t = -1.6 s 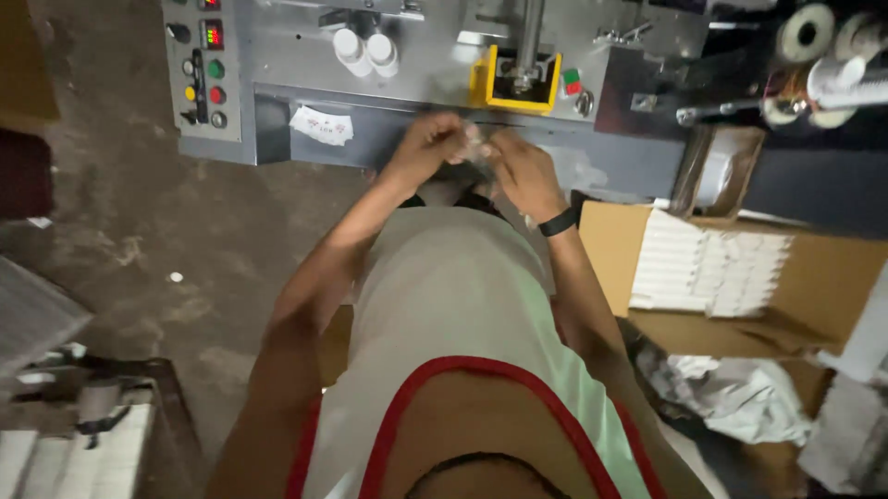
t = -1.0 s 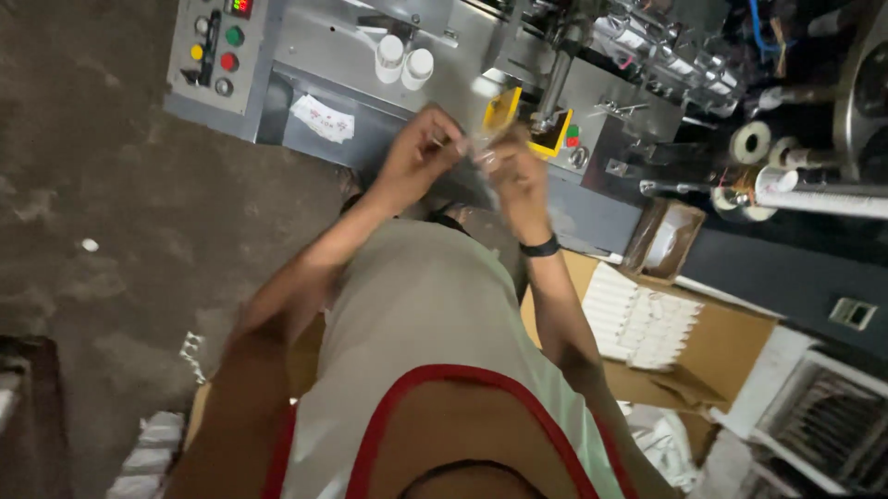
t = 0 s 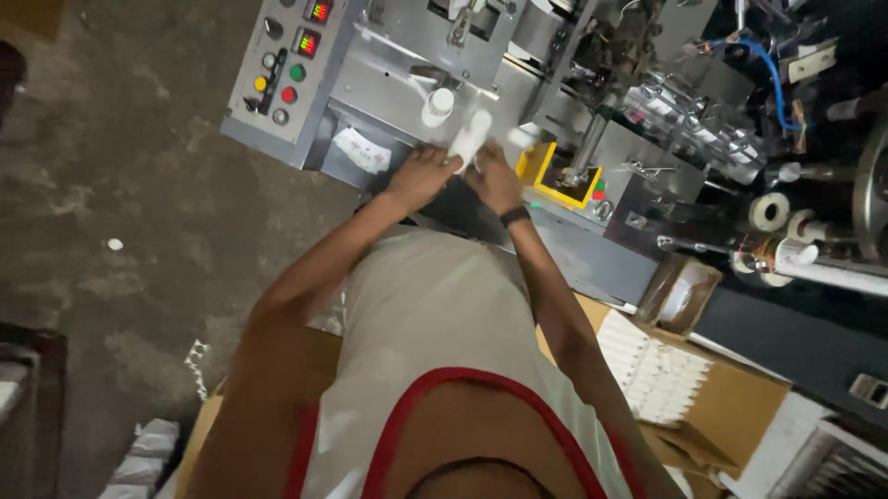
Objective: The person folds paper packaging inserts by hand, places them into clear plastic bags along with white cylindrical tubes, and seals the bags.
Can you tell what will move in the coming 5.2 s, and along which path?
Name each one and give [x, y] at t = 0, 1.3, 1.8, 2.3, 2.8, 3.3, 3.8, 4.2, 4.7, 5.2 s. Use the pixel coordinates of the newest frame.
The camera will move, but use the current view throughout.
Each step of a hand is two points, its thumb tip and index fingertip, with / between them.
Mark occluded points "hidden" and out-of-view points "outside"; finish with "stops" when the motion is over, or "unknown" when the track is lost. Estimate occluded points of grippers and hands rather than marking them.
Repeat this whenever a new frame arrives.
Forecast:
long stack of white paper cups: [849, 274] hidden [829, 269] [795, 289] [728, 328] [721, 281] [514, 183] [389, 186] [375, 164] [388, 179]
short stack of white paper cups: [469, 140] [680, 365] hidden hidden hidden hidden hidden hidden hidden hidden
short stack of white paper cups: hidden hidden hidden hidden hidden hidden hidden [569, 115] [465, 122] [465, 121]
clear plastic bag: [472, 133] [683, 364] hidden hidden hidden hidden hidden hidden hidden hidden
left hand: [449, 174]/[455, 158] [620, 300]/[635, 282] [608, 308]/[606, 290] [678, 323]/[683, 301] [863, 260]/outside [572, 334]/[593, 297] [500, 167]/[535, 156] [436, 140]/[434, 105] [402, 123]/[396, 89] [432, 158]/[425, 106]
right hand: [470, 171]/[476, 149] [646, 325]/[649, 312] [781, 266]/[817, 254] unknown

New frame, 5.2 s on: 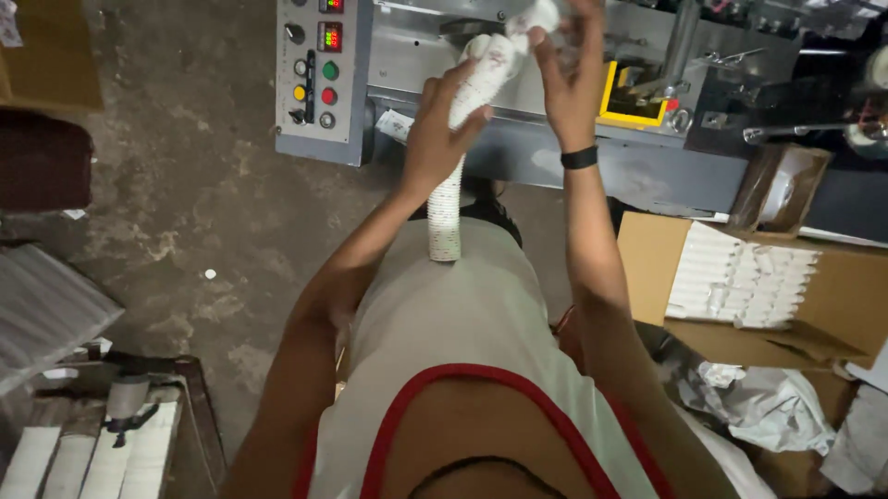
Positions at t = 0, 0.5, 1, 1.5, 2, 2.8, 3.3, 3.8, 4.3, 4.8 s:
long stack of white paper cups: [452, 150] [502, 155] [458, 166] [483, 162] [496, 162] [520, 126] [532, 139] [589, 163] hidden hidden
short stack of white paper cups: hidden hidden [554, 78] [523, 74] stops
short stack of white paper cups: hidden hidden hidden hidden [580, 117] [554, 83] stops
clear plastic bag: hidden hidden hidden hidden hidden hidden hidden hidden [645, 184] [651, 150]
left hand: [486, 115]/[466, 62] [474, 155]/[491, 132] [470, 142]/[467, 123] [487, 165]/[484, 131] [497, 180]/[502, 156] [529, 142]/[517, 113] [541, 156]/[534, 120] [524, 185]/[516, 163] [641, 193]/[632, 182] [646, 148]/[642, 149]
right hand: [534, 41]/[560, 11] [569, 85]/[548, 62] [532, 92]/[565, 61] [556, 104]/[555, 89] [535, 145]/[552, 116] [553, 122]/[568, 107] [555, 135]/[571, 121] [583, 169]/[607, 151] [635, 194]/[663, 158] [651, 158]/[663, 149]

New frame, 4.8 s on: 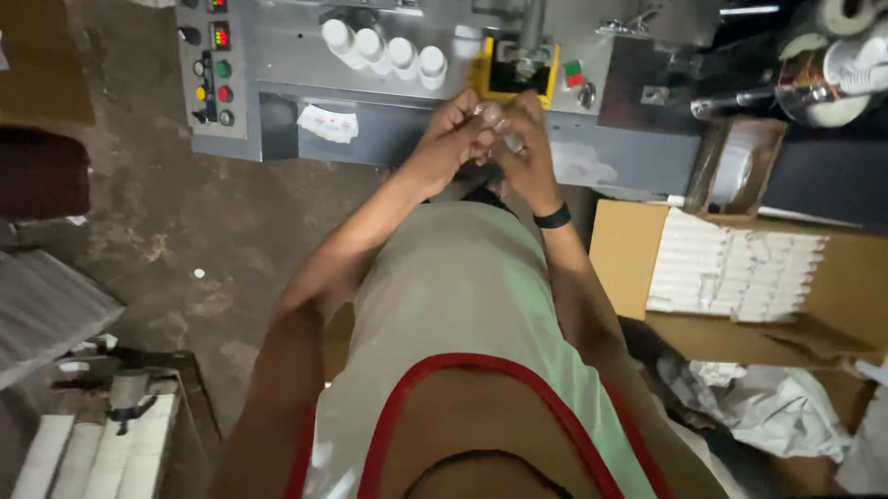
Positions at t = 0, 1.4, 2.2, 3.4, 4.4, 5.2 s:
short stack of white paper cups: [431, 67] [486, 173] [688, 235] hidden hidden hidden
clear plastic bag: [494, 125] [483, 170] [689, 234] hidden hidden hidden
clear plastic bag: hidden hidden hidden [762, 150] [507, 134] [410, 120]
left hand: [487, 124]/[480, 124] [428, 157]/[433, 144] [599, 184]/[613, 168] [601, 193]/[600, 180] [476, 131]/[476, 129] [387, 127]/[372, 128]
right hand: [499, 134]/[507, 124] [397, 180]/[404, 175] [635, 207]/[643, 186] [747, 172]/[747, 169] [535, 125]/[557, 83] [426, 144]/[415, 142]

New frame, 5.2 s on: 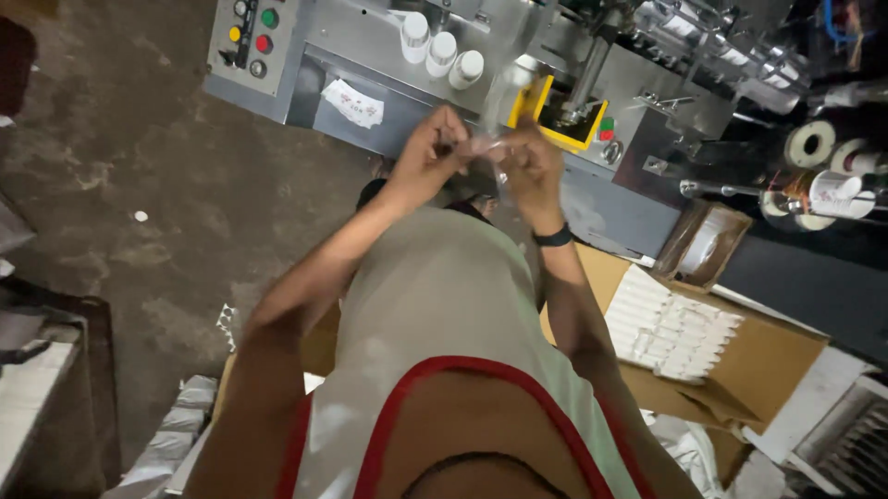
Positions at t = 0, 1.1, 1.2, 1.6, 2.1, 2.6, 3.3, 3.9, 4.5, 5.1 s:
short stack of white paper cups: [440, 54] [440, 54] [440, 54] [440, 54] [440, 54] [440, 54] [440, 54] [432, 42] [501, 141] [558, 222]
short stack of white paper cups: [466, 69] [458, 89] [446, 134] [493, 161] [570, 236] hidden hidden hidden hidden hidden
clear plastic bag: [490, 141] [464, 87] [454, 128] [509, 143] [575, 231] hidden hidden hidden hidden hidden
clear plastic bag: hidden hidden hidden hidden hidden [606, 243] [523, 161] [449, 12] [520, 132] [576, 225]
left hand: [475, 144]/[460, 140] [434, 134]/[439, 111] [433, 143]/[434, 122] [506, 140]/[522, 117] [560, 225]/[568, 211] [595, 237]/[587, 237] [513, 162]/[512, 152] [429, 87]/[432, 64] [446, 154]/[463, 119] [581, 213]/[579, 207]
right hand: [490, 166]/[480, 160] [456, 134]/[462, 126] [440, 166]/[442, 157] [549, 141]/[545, 124] [568, 259]/[588, 222] [590, 262]/[616, 236] [522, 189]/[518, 185] [460, 45]/[463, 18] [422, 159]/[429, 151] [575, 263]/[589, 225]

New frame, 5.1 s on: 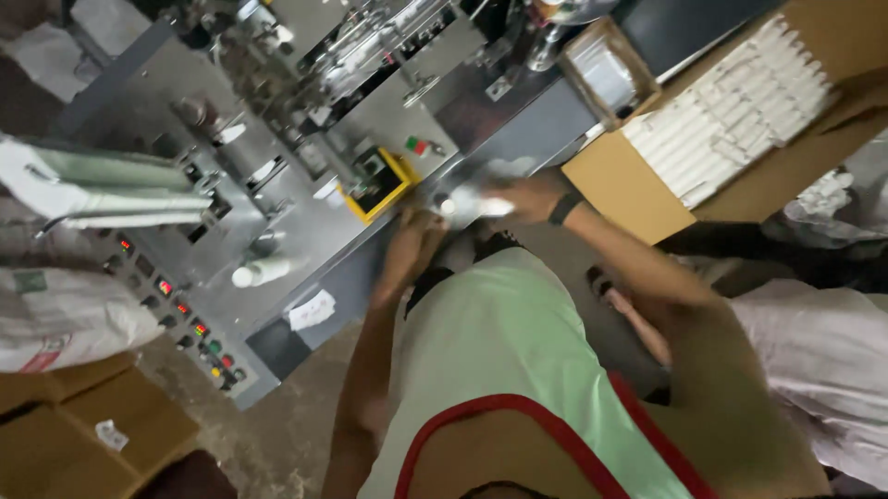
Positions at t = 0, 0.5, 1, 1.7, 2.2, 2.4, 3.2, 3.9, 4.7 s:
long stack of white paper cups: [445, 205] [450, 207] [459, 203] [353, 309] [295, 344] [298, 344] [290, 306] [464, 195] [467, 194]
short stack of white paper cups: hidden hidden hidden [359, 227] [292, 260] [277, 264] stops
left hand: [436, 225]/[434, 221] [446, 218]/[434, 212] [466, 206]/[442, 192] [356, 323]/[343, 288] [299, 355]/[283, 345] [298, 358]/[285, 347] [303, 315]/[278, 306] [416, 293]/[407, 277] [475, 241]/[471, 228]

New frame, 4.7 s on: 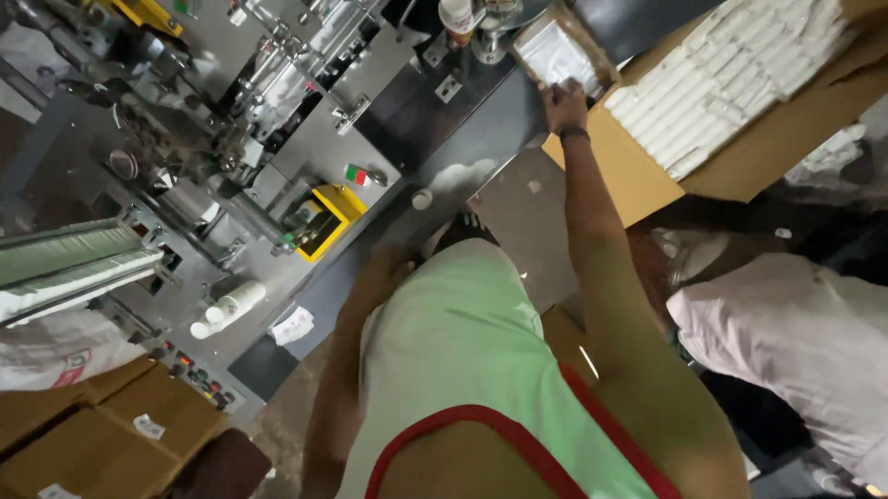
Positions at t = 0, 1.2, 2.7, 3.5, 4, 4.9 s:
short stack of white paper cups: [236, 302] [236, 302] [236, 302] [236, 302] [263, 307] [407, 369]
clear plastic bag: [561, 67] [506, 108] [284, 316] [247, 357] [266, 311] [400, 364]
left hand: [413, 268]/[412, 251] [439, 211]/[438, 202] [267, 321]/[256, 332] [249, 371]/[237, 366] [276, 339]/[263, 325] [380, 346]/[379, 340]
right hand: [544, 84]/[553, 86] [500, 137]/[494, 116] [301, 306]/[296, 298] [251, 353]/[254, 336] [284, 316]/[278, 306] [383, 355]/[383, 326]

